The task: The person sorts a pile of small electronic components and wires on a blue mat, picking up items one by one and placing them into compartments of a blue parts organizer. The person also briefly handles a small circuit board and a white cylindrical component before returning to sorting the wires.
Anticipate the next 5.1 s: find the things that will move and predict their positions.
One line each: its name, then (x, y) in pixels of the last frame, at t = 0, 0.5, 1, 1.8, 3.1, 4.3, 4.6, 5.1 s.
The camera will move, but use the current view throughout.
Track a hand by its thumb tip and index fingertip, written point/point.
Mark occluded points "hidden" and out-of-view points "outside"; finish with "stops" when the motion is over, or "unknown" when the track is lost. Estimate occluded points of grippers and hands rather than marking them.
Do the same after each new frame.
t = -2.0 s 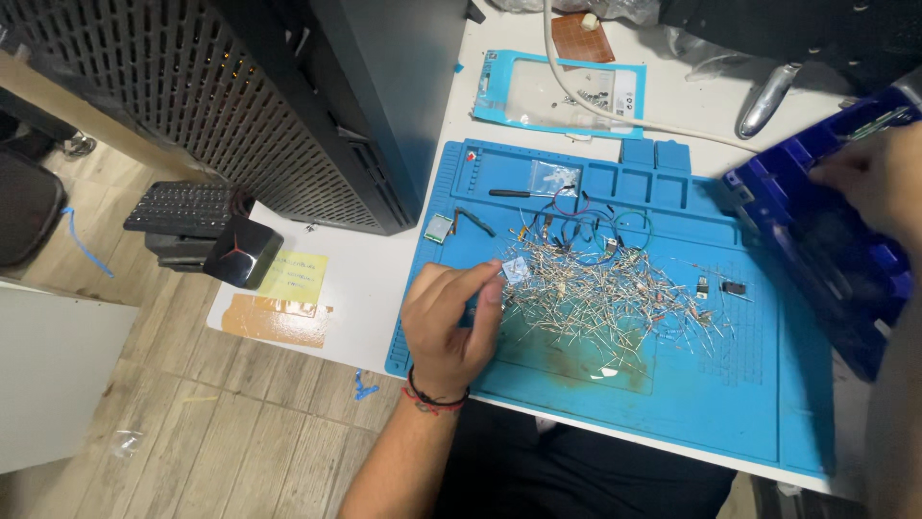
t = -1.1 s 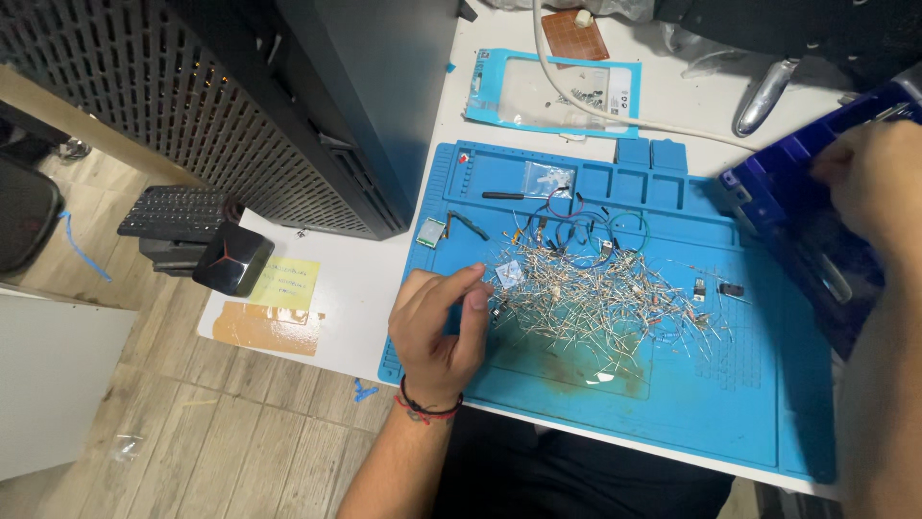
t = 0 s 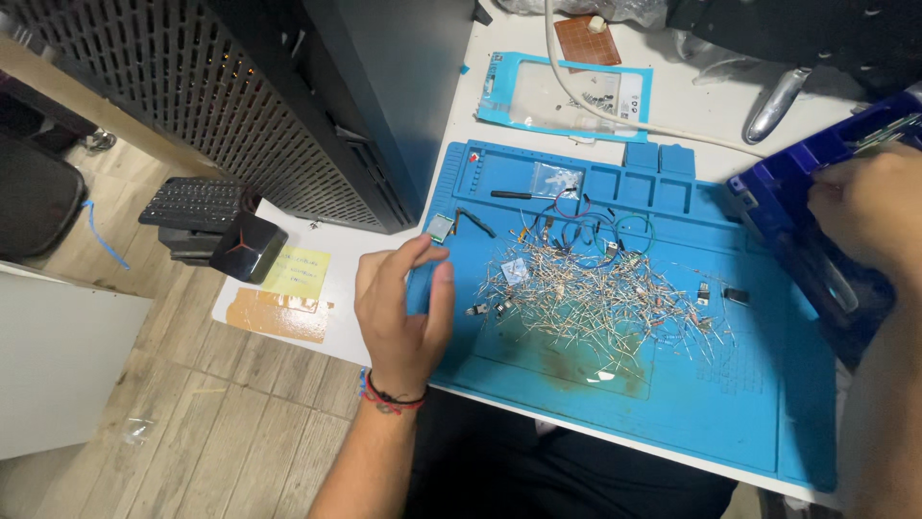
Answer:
short dark teal wire piece: (474, 219) hidden hidden (672, 240) (811, 179) stops
left hand: (440, 264)/(428, 240) (466, 228)/(470, 236) (584, 234)/(607, 234) (646, 250)/(661, 238) (636, 241)/(648, 194) (517, 154)/(444, 83) (531, 164)/(474, 92) (535, 164)/(486, 94)
right hand: (821, 189)/(824, 202) (849, 175)/(838, 164) (740, 270)/(737, 204) (673, 257)/(676, 242) (827, 217)/(815, 202) (851, 186)/(838, 171) (794, 206)/(791, 201) (849, 208)/(853, 158)

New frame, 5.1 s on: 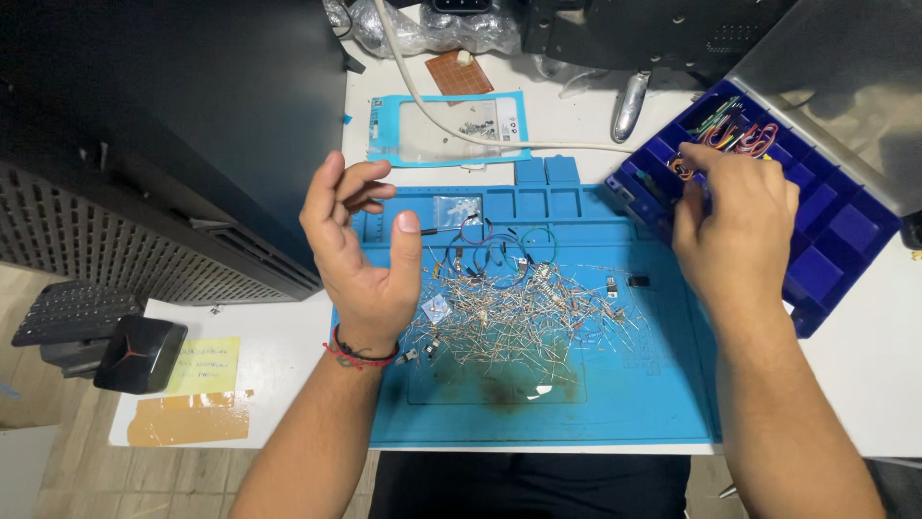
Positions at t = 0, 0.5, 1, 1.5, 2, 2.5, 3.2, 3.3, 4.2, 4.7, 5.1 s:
small green sensor board with white dome: hidden hidden hidden hidden hidden (431, 273) (559, 238) (562, 235) (561, 249) (566, 255) (565, 256)
left hand: (404, 217)/(337, 162) (375, 207)/(302, 156) (351, 200)/(258, 150) (310, 258)/(238, 259) (381, 300)/(356, 258) (436, 286)/(434, 257) (563, 262)/(549, 228) (564, 254)/(550, 215) (559, 259)/(563, 224) (569, 268)/(575, 234) (569, 269)/(575, 235)
right hand: (694, 193)/(685, 151) (729, 210)/(680, 168) (771, 206)/(750, 177) (607, 266)/(572, 274) (586, 279)/(553, 300) (581, 276)/(546, 273) (561, 259)/(569, 227) (563, 257)/(571, 225) (558, 263)/(571, 233) (587, 246)/(582, 240) (584, 244)/(580, 243)

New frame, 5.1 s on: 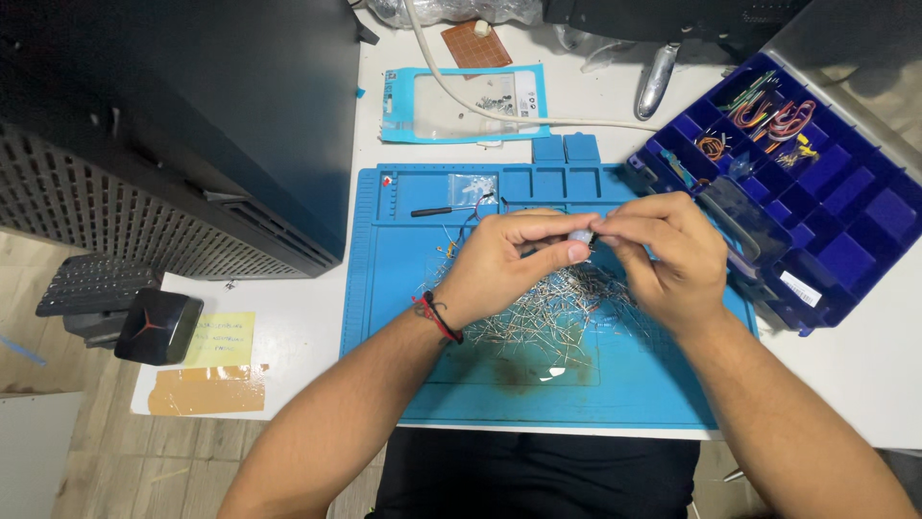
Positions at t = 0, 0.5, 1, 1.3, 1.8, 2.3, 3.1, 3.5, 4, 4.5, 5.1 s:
left hand: (586, 250)/(594, 215) (586, 249)/(592, 211) (588, 251)/(594, 213) (583, 248)/(590, 210) (580, 241)/(594, 207) (580, 246)/(593, 209) (586, 250)/(600, 217) (585, 252)/(602, 220) (567, 234)/(592, 202) stops
right hand: (602, 225)/(598, 223) (598, 226)/(598, 224) (596, 228)/(597, 229) (602, 223)/(599, 221) (608, 216)/(606, 211) (611, 215)/(607, 218) (614, 218)/(609, 223) (615, 218)/(610, 227) (589, 242)/(612, 222) (600, 238)/(607, 250) (601, 235)/(605, 252)

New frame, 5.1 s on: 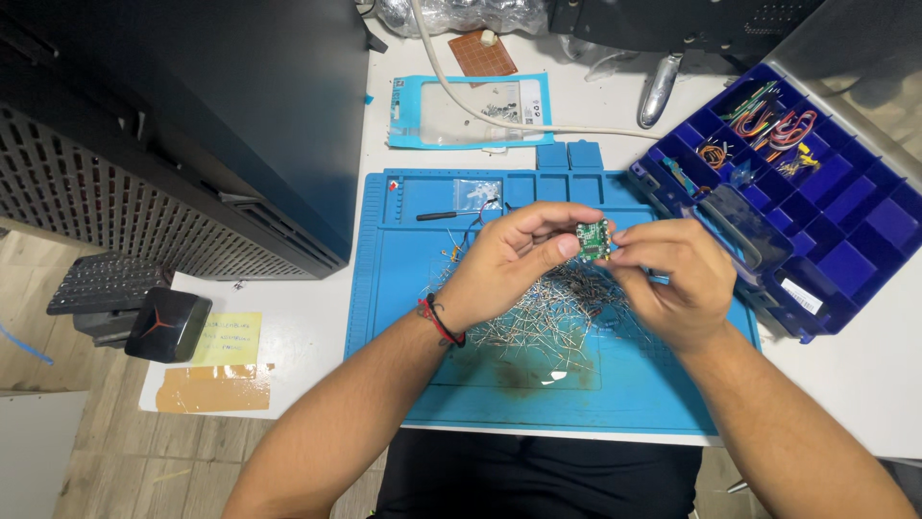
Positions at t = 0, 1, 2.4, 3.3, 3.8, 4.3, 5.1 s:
small green sensor board with white dome: (594, 241) (608, 247) (609, 252) stops
left hand: (575, 241)/(597, 209) (586, 247)/(592, 235) (594, 266)/(600, 219) (594, 263)/(595, 235) (590, 260)/(595, 231) (588, 258)/(595, 236) (594, 266)/(597, 232)
right hand: (602, 240)/(606, 257) (592, 258)/(613, 225) (598, 259)/(616, 230) (603, 256)/(620, 264) (601, 255)/(615, 261) (605, 252)/(614, 262) (599, 267)/(618, 237)

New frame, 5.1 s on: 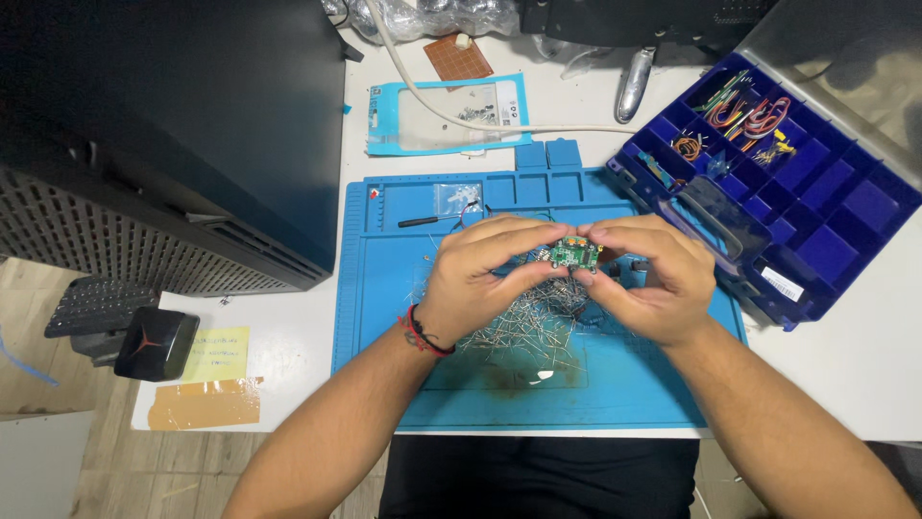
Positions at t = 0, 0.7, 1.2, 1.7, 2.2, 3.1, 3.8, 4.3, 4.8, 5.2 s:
small green sensor board with white dome: (573, 254) (579, 254) (685, 147) (698, 99) (676, 100) (672, 123) (676, 130) (682, 130) (587, 252) (583, 262)
left hand: (564, 267)/(564, 232) (563, 264)/(557, 261) (552, 244)/(553, 226) (540, 236)/(542, 218) (535, 234)/(540, 217) (533, 234)/(539, 223) (531, 233)/(538, 222) (534, 232)/(539, 221) (569, 287)/(561, 214) (573, 280)/(574, 244)
right hand: (572, 267)/(589, 236) (572, 271)/(595, 246) (683, 157)/(709, 122) (700, 110)/(701, 81) (667, 121)/(694, 81) (685, 129)/(661, 118) (680, 143)/(669, 121) (685, 146)/(669, 120) (586, 274)/(587, 231) (583, 275)/(592, 244)

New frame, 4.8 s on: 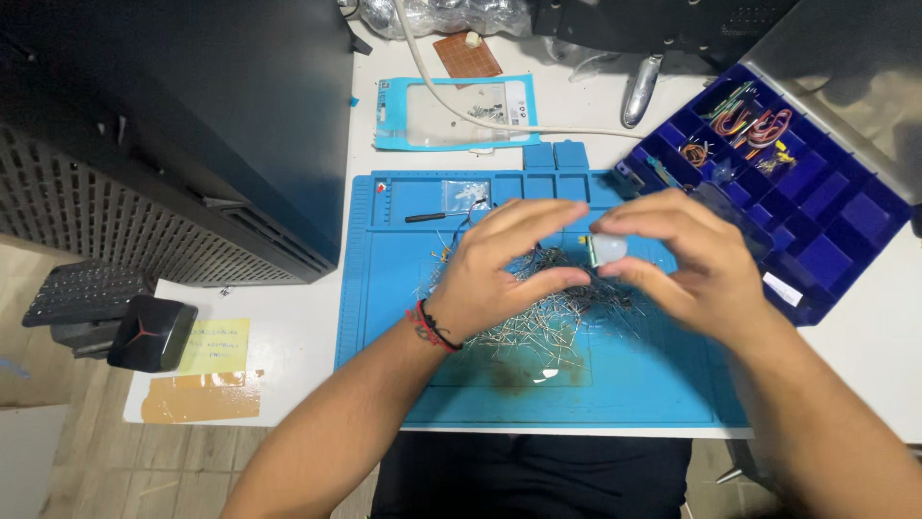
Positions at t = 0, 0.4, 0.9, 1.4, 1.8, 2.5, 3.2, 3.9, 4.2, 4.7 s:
small green sensor board with white dome: (605, 249) (601, 260) (592, 261) (581, 247) (595, 239) (583, 242) (650, 188) (664, 149) (670, 134) (670, 134)
left hand: (586, 284)/(582, 211) (591, 277)/(594, 241) (587, 277)/(591, 245) (581, 258)/(586, 223) (575, 252)/(586, 222) (574, 263)/(576, 228) (575, 251)/(579, 212) (535, 208)/(541, 187) (499, 191)/(505, 167) (506, 234)/(504, 222)
right hand: (602, 271)/(605, 229) (597, 273)/(608, 243) (596, 267)/(599, 255) (588, 256)/(591, 230) (607, 244)/(612, 224) (596, 239)/(593, 234) (647, 196)/(664, 174) (676, 126)/(684, 120) (571, 218)/(566, 199) (534, 228)/(527, 223)

